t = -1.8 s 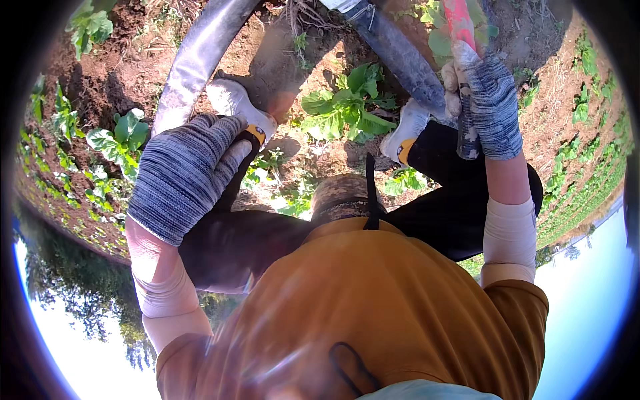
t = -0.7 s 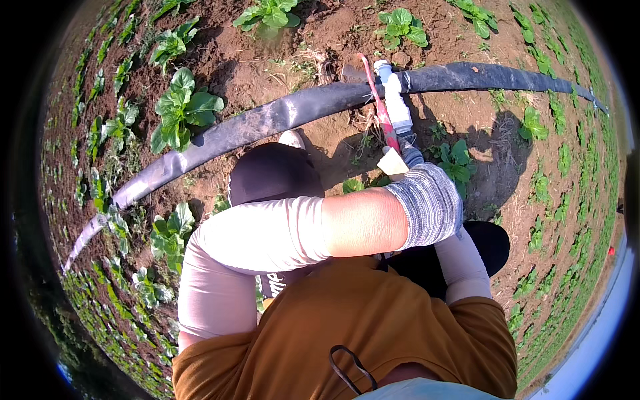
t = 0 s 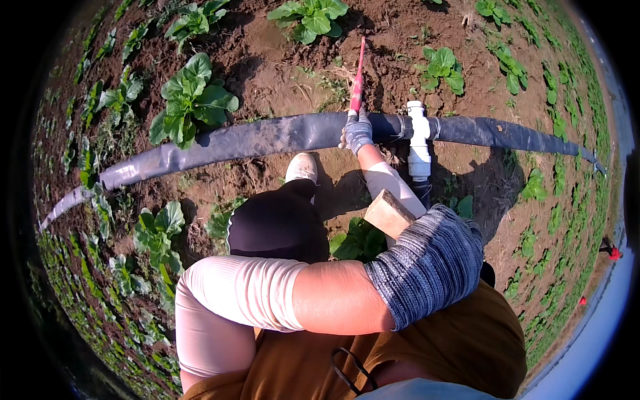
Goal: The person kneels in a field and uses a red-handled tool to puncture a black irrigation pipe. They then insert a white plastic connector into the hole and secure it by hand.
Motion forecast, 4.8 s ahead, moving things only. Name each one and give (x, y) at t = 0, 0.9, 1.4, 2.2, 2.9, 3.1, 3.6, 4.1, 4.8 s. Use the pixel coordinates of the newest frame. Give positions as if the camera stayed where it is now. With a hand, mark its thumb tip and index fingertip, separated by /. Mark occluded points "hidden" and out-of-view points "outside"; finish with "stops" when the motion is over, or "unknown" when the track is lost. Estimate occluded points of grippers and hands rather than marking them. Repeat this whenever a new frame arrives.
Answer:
red-handled hand hoe: (357, 90) (377, 98) (384, 104) (357, 97) (309, 87) (343, 109) (269, 65) (282, 107) (255, 94)
small flat tan block: (389, 214) (403, 196) (413, 196) (409, 207) (409, 207) (420, 205) (398, 195) (400, 196) (403, 187)
left hand: (446, 260)/(449, 251) (449, 249)/(451, 240) (446, 239)/(444, 235) (462, 250)/(458, 241) (475, 254)/(473, 244) (477, 266)/(474, 255) (470, 236)/(467, 223) (478, 255)/(481, 236) (481, 246)/(478, 226)
right hand: (351, 109)/(357, 109) (371, 114)/(369, 115) (378, 128)/(382, 125) (355, 134)/(359, 130) (326, 110)/(332, 110) (361, 141)/(366, 135) (274, 88)/(282, 76) (304, 136)/(307, 121) (265, 121)/(273, 107)

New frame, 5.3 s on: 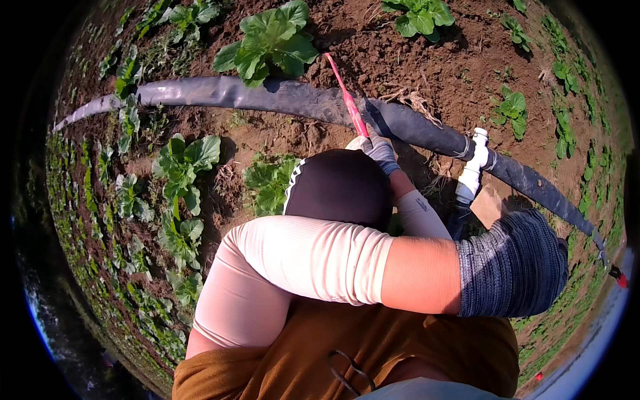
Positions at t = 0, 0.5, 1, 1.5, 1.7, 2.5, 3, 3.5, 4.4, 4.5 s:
red-handled hand hoe: (349, 101) (343, 86) (366, 53) (382, 105) (383, 108) (375, 77) outside (383, 51) (380, 66) (379, 76)
small flat tan block: (487, 207) (491, 208) (493, 212) (480, 208) (475, 208) (478, 213) (401, 213) (413, 206) (429, 189) (426, 189)
left hand: (528, 271)/(536, 253) (528, 267)/(537, 250) (529, 273)/(537, 256) (519, 261)/(527, 241) (506, 252)/(514, 232) (505, 251)/(512, 232) (493, 246)/(499, 225) (488, 236)/(494, 215) (495, 222)/(501, 207) (494, 221)/(500, 206)
right hand: (360, 138)/(367, 124) (352, 119)/(359, 103) (377, 81)/(379, 76) (391, 141)/(398, 132) (390, 148)/(396, 139) (378, 109)/(384, 103) (373, 18)/(375, 20) (385, 74)/(382, 80) (392, 96)/(391, 91) (390, 106)/(389, 101)

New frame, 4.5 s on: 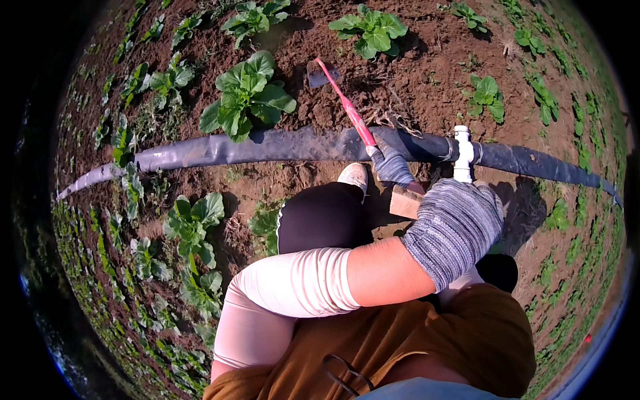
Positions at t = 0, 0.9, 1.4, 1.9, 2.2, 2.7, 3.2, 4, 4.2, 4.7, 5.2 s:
red-handled hand hoe: (348, 106) (396, 110) (431, 125) (450, 139) (461, 162) (416, 198) (395, 180) (391, 177) (391, 180) (399, 192) (409, 206)
small flat tan block: (405, 203) (378, 180) hidden hidden hidden hidden (427, 236) (405, 232) (404, 231) (416, 184) (452, 210)
left hand: (477, 213)/(479, 197) (465, 174)/(461, 161) (461, 122)/(442, 102) (488, 114)/(471, 93) (481, 81)/(445, 79) (468, 123)/(448, 128) (445, 153)/(438, 144) (415, 115)/(412, 127) (415, 116)/(411, 129) (402, 136)/(403, 152) (426, 176)/(416, 180)
right hand: (365, 131)/(364, 126) (401, 162)/(398, 161) (425, 149)/(419, 153) (437, 170)/(432, 169) (433, 218)/(437, 208) (427, 219)/(435, 210) (432, 235)/(439, 229) (405, 233)/(412, 223) (403, 232)/(410, 220) (386, 201)/(384, 182) (451, 212)/(438, 207)

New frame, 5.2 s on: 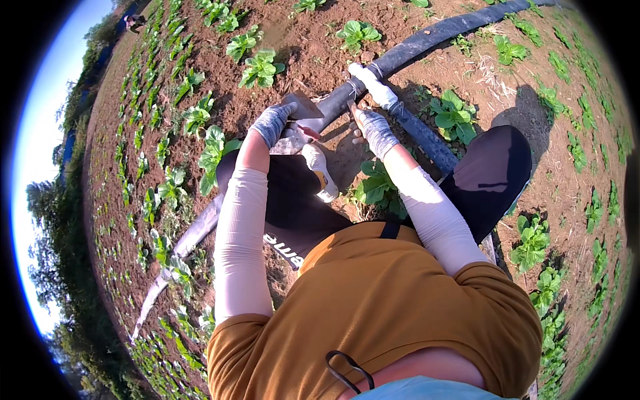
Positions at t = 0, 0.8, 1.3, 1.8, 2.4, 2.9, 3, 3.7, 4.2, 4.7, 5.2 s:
red-handled hand hoe: (308, 128) (312, 126) (313, 124) (322, 126) (311, 124) (319, 121) (317, 121) (316, 126) (318, 125) (313, 128) (326, 93)
small flat tan block: (353, 108) (326, 106) (329, 104) (344, 100) (327, 116) (334, 99) (330, 100) (329, 107) (326, 112) (351, 111) (344, 120)
left hand: (292, 103)/(296, 111) (312, 92)/(309, 106) (308, 87)/(306, 106) (325, 97)/(318, 105) (297, 79)/(297, 101) (307, 83)/(316, 112) (302, 82)/(314, 110) (304, 78)/(315, 110) (312, 86)/(311, 111) (316, 97)/(312, 105) (243, 75)/(248, 88)
right hand: (347, 108)/(348, 117) (328, 117)/(338, 106) (333, 111)/(339, 101) (343, 105)/(350, 98) (331, 121)/(332, 111) (336, 105)/(343, 95) (332, 106)/(337, 94) (335, 112)/(338, 101) (330, 120)/(334, 108) (349, 114)/(350, 113) (337, 124)/(341, 116)

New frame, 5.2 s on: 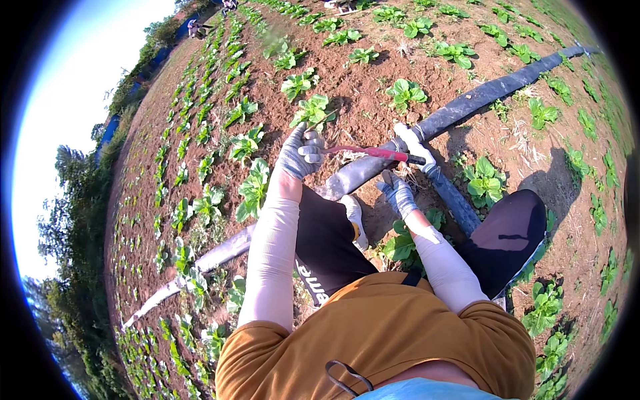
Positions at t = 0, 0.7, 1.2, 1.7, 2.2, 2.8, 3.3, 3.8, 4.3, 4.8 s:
red-handled hand hoe: (376, 152) (409, 151) (386, 150) (373, 172) (367, 149) (359, 137) (324, 176) (310, 187) (337, 193) (383, 225)
small flat tan block: (387, 178) hidden hidden (414, 188) (410, 179) (414, 162) (414, 166) (402, 179) (389, 186) hidden
left hand: (304, 121)/(308, 134) (331, 131)/(343, 147) (392, 164)/(388, 141) (387, 132)/(378, 134) (369, 92)/(363, 106) (289, 98)/(327, 92) (402, 166)/(407, 160) (389, 152)/(389, 147) (375, 147)/(367, 143) (383, 159)/(366, 143)
right hand: (380, 180)/(385, 173) (439, 147)/(425, 139) (375, 177)/(380, 174) (406, 192)/(411, 194) (401, 184)/(413, 173) (411, 171)/(416, 168) (404, 171)/(409, 168) (405, 169)/(406, 170) (397, 173)/(386, 186) (379, 208)/(377, 212)

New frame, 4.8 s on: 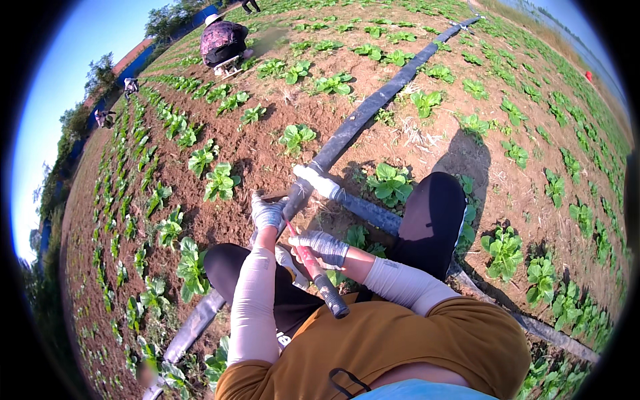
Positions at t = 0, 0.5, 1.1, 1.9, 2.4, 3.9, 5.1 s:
red-handled hand hoe: (305, 255) (310, 254) (318, 242) (320, 234) (312, 246) (308, 247) (323, 210)
left hand: (285, 200)/(266, 191) (280, 198)/(265, 205) (285, 194)/(268, 191) (266, 191)/(259, 187) (270, 188)/(259, 191) (251, 201)/(250, 195) (328, 160)/(341, 169)
right hand: (290, 239)/(291, 243) (292, 234)/(291, 239) (300, 226)/(301, 230) (301, 217)/(298, 222) (294, 230)/(290, 233) (291, 230)/(292, 233) (350, 166)/(339, 170)

